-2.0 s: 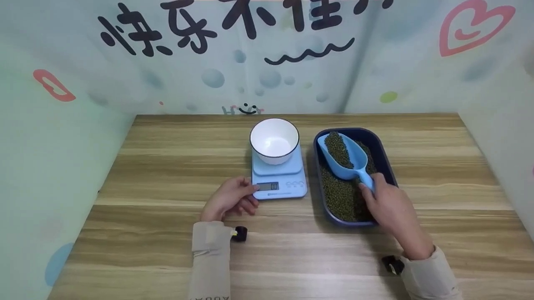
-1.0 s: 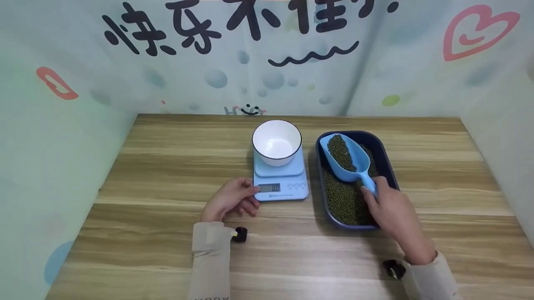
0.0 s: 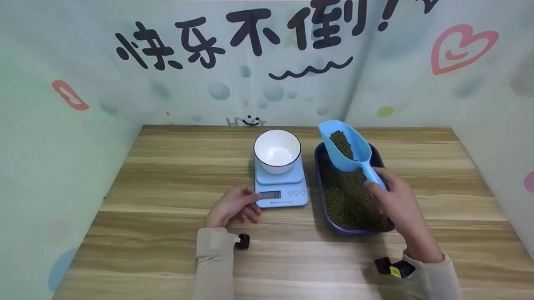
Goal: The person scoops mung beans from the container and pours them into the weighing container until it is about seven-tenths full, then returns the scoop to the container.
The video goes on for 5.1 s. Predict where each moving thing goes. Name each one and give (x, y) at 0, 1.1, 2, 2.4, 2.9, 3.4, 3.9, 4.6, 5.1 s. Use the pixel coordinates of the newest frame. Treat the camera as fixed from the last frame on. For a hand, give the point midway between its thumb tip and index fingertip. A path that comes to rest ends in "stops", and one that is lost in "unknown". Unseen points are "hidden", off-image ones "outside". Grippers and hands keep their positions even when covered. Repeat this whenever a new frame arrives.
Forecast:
light blue plastic scoop: (349, 151) (306, 129) (299, 140) (296, 141) stops
right hand: (365, 169) (330, 139) (315, 150) (311, 152) (308, 153) stops

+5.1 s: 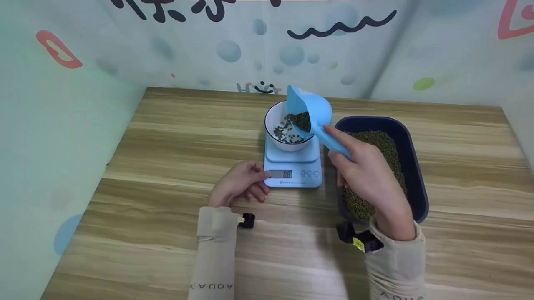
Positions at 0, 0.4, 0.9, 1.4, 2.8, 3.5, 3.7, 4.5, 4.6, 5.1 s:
light blue plastic scoop: (314, 116) (315, 116) (314, 115) (312, 115) (309, 115) (346, 79) (361, 76) (426, 166) (418, 172) (388, 180)
right hand: (326, 132) (327, 132) (326, 132) (325, 132) (323, 134) (361, 113) (377, 112) (465, 150) (454, 152) (418, 162)

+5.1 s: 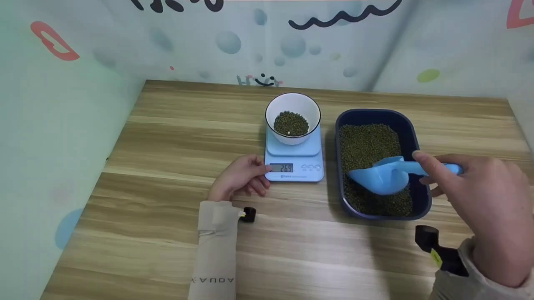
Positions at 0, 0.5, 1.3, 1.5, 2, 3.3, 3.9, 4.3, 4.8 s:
light blue plastic scoop: (391, 174) (386, 174) (383, 164) (382, 166) (379, 165) (373, 162) stops
right hand: (422, 156) (404, 165) (399, 151) (399, 155) (394, 158) (388, 168) (384, 168) (382, 161) (382, 164)

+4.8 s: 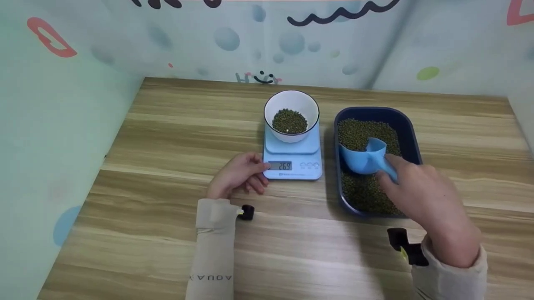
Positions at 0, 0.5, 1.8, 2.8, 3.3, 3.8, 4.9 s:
light blue plastic scoop: (369, 158) (371, 154) (362, 149) stops
right hand: (381, 161) (387, 149) (371, 170) (375, 170) (374, 174) (373, 172) (379, 178)

